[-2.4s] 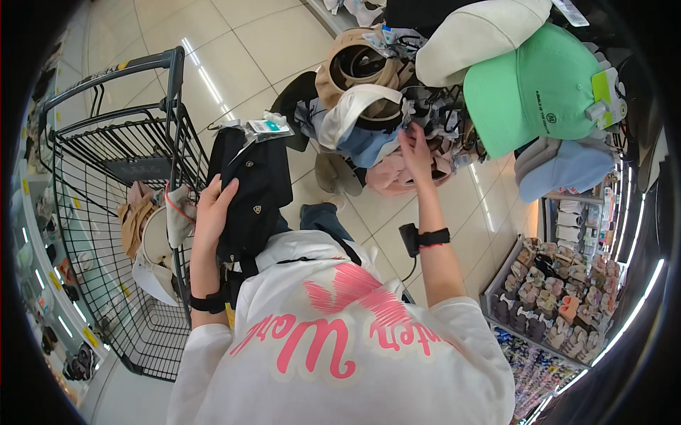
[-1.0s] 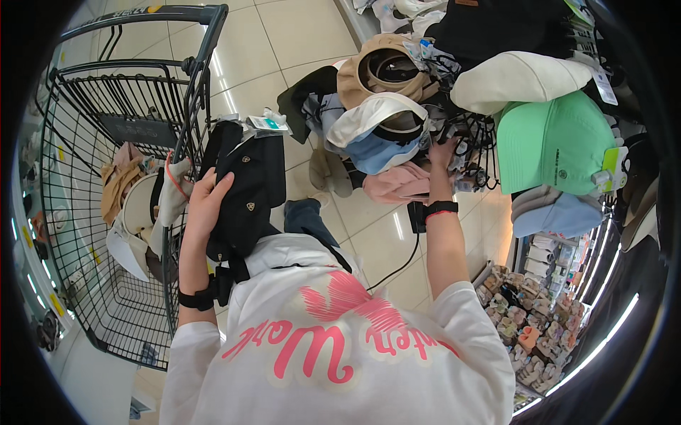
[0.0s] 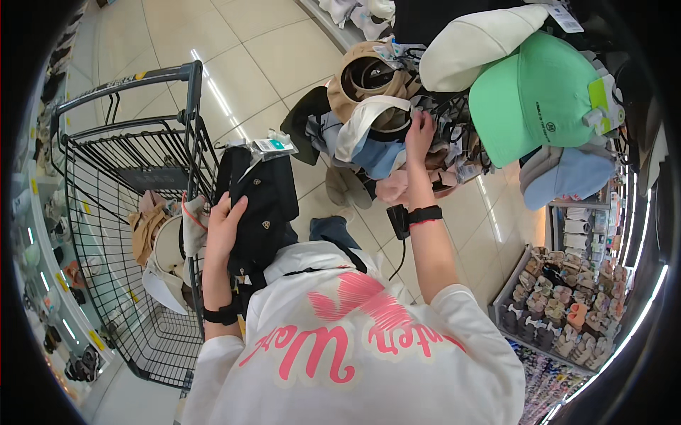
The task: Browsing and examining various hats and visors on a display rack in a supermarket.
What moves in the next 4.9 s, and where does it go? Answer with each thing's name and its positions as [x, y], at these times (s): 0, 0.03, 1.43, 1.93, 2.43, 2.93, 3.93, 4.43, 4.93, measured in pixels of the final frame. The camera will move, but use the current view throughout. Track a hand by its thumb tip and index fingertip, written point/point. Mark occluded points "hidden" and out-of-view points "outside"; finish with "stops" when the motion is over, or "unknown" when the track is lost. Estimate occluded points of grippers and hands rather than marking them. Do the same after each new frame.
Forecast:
white and blue visors bunch: [373, 135] [373, 134] [367, 129] [362, 137] [363, 131] [358, 153] [358, 243] [357, 229] [361, 191]
black visor with gold emblems: [268, 204] [269, 206] [275, 208] [278, 208] [289, 199] [262, 196] [266, 149] [329, 188] [264, 165]
black visor with gold emblems: [232, 173] [232, 174] [242, 173] [243, 174] [258, 162] [221, 166] [226, 110] [298, 156] [219, 134]
left hand: [244, 198]/[250, 203] [245, 198]/[251, 203] [255, 200]/[261, 206] [259, 199]/[262, 206] [271, 187]/[273, 197] [236, 185]/[241, 203] [244, 131]/[231, 154] [313, 188]/[305, 190] [236, 163]/[241, 158]
right hand: [417, 112]/[421, 110] [418, 112]/[421, 110] [415, 109]/[408, 108] [422, 115]/[411, 115] [411, 101]/[402, 102] [401, 131]/[397, 129] [427, 317]/[424, 319] [398, 264]/[409, 256] [436, 152]/[429, 153]

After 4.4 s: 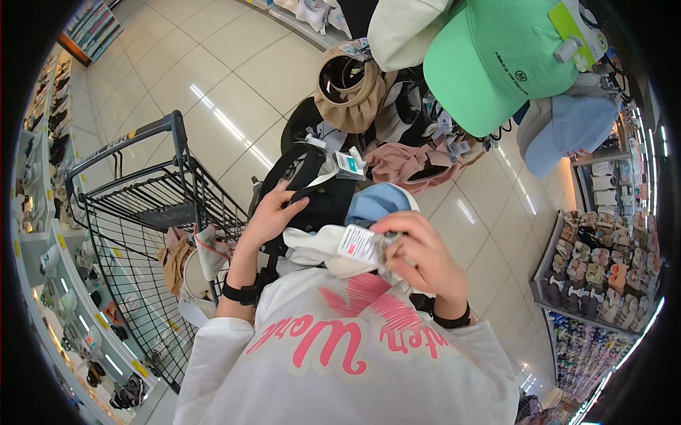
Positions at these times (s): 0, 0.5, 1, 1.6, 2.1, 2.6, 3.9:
white and blue visors bunch: [353, 232] [361, 192] [356, 136] [360, 139] [334, 137] [334, 134] [381, 161]
black visor with gold emblems: [322, 197] [257, 187] [257, 210] [251, 196] [239, 209] [246, 211] [255, 205]
black visor with gold emblems: [287, 172] [211, 168] [211, 181] [203, 170] [273, 172] [278, 182] [213, 180]
left hand: [306, 200]/[301, 202] [231, 191]/[236, 185] [226, 220]/[235, 216] [212, 206]/[218, 193] [205, 204]/[201, 202] [213, 203]/[212, 203] [223, 209]/[226, 194]
right hand: [387, 263]/[397, 253] [426, 138]/[420, 140] [423, 94]/[416, 101] [420, 104]/[422, 101] [383, 126]/[381, 124] [360, 142]/[388, 136] [399, 172]/[402, 169]

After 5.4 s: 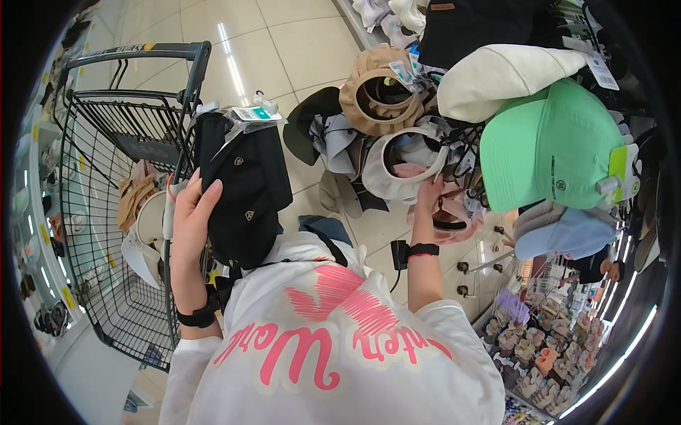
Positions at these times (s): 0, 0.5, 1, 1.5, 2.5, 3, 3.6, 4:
white and blue visors bunch: [402, 165] [401, 166] [391, 193] [398, 189] [392, 193] [395, 175] [383, 172] [387, 162]
black visor with gold emblems: [252, 189] [295, 206] [305, 243] [282, 265] [268, 232] [275, 219] [270, 224] [264, 229]
black visor with gold emblems: [210, 143] [247, 165] [249, 226] [225, 270] [209, 211] [221, 186] [214, 193] [208, 201]
left hand: [219, 182]/[228, 179] [267, 198]/[276, 200] [282, 248]/[285, 253] [257, 284]/[261, 269] [232, 238]/[233, 216] [239, 220]/[242, 204] [233, 228]/[238, 210] [229, 233]/[232, 214]
right hand: [432, 173]/[437, 170] [425, 163]/[420, 168] [407, 145]/[421, 127] [412, 138]/[418, 121] [395, 189]/[401, 180] [411, 182]/[416, 186] [386, 197]/[382, 181] [371, 163]/[376, 169]

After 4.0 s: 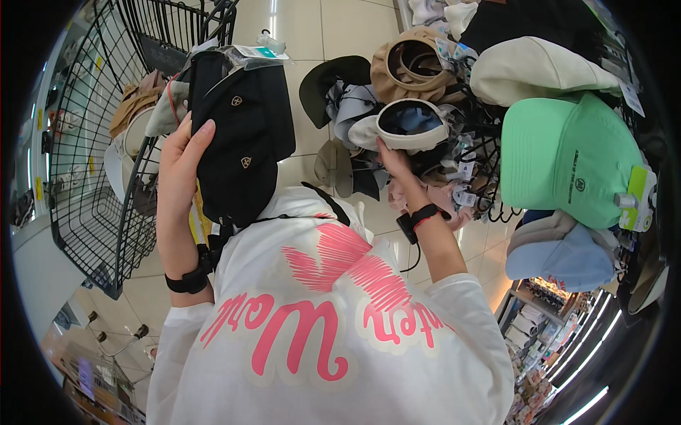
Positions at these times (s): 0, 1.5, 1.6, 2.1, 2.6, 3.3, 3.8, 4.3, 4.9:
white and blue visors bunch: [401, 127] [414, 145] stops
black visor with gold emblems: [250, 135] [244, 142] [253, 145] [299, 179] [274, 175] [315, 128] [365, 100] [341, 121] [327, 117]
black visor with gold emblems: [205, 83] [201, 91] [210, 91] [266, 110] [233, 94] [231, 96] [215, 130] [223, 119] [245, 116]
left hand: [211, 122]/[223, 109] [208, 132]/[221, 123] [217, 135]/[231, 135] [257, 171]/[277, 165] [190, 158]/[232, 133] [213, 113]/[242, 121] [198, 113]/[226, 119] [249, 153]/[252, 114] [269, 157]/[262, 150]
right hand: [380, 139]/[383, 149] [399, 147]/[392, 146] [382, 143]/[374, 143] [391, 108]/[358, 85] [336, 154]/[342, 117] [384, 132]/[379, 119] [403, 129]/[399, 117] [383, 136]/[400, 104] [365, 177]/[365, 145]

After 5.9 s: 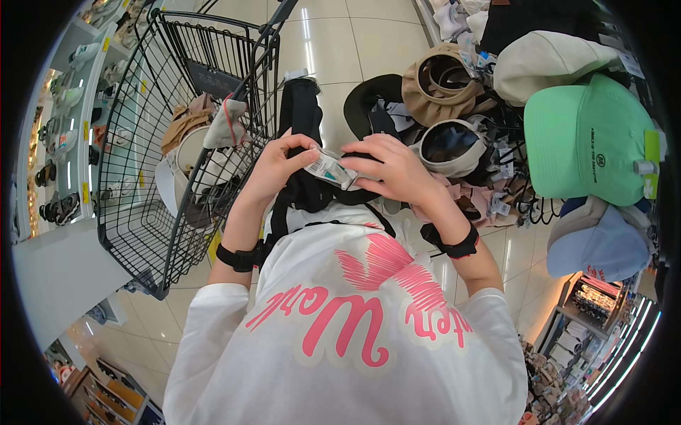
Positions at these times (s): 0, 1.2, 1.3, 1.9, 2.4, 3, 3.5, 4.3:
black visor with gold emblems: [367, 127] [371, 125] [371, 125] [369, 126] [362, 169] [347, 183] [401, 142] [420, 120]
black visor with gold emblems: [302, 130] [317, 121] [316, 122] [305, 125] [311, 123] [319, 121] [299, 130] [303, 132]
left hand: [316, 156]/[315, 152] [329, 151]/[328, 148] [329, 150]/[328, 148] [326, 147]/[327, 142] [341, 165]/[336, 160] [347, 168]/[342, 161] [321, 146]/[320, 147] [324, 150]/[324, 149]
right hand: [362, 181]/[350, 167] [367, 181]/[361, 177] [366, 181]/[361, 178] [361, 175]/[360, 170] [376, 158]/[383, 152] [353, 172]/[355, 165] [473, 140]/[469, 148] [492, 127]/[491, 132]

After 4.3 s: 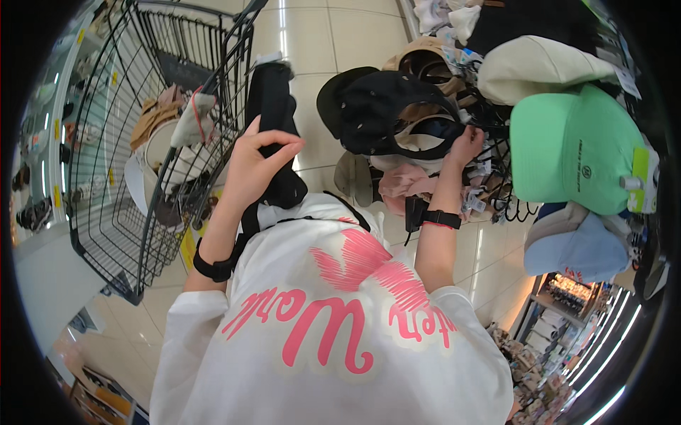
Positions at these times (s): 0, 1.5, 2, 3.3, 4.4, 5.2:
black visor with gold emblems: [396, 115] [396, 127] [404, 99] [404, 99] [404, 99] hidden
black visor with gold emblems: [275, 130] [269, 115] [331, 140] [317, 144] [371, 133] [374, 122]
left hand: [297, 149]/[297, 148] [287, 130]/[285, 136] [319, 159]/[289, 184] [340, 208]/[318, 206] [311, 184]/[315, 178] [325, 106]/[328, 94]
right hand: [470, 125]/[468, 129] [427, 153]/[444, 151] [423, 123]/[424, 109] [417, 145]/[402, 144] [473, 126]/[460, 119] [440, 139]/[452, 137]

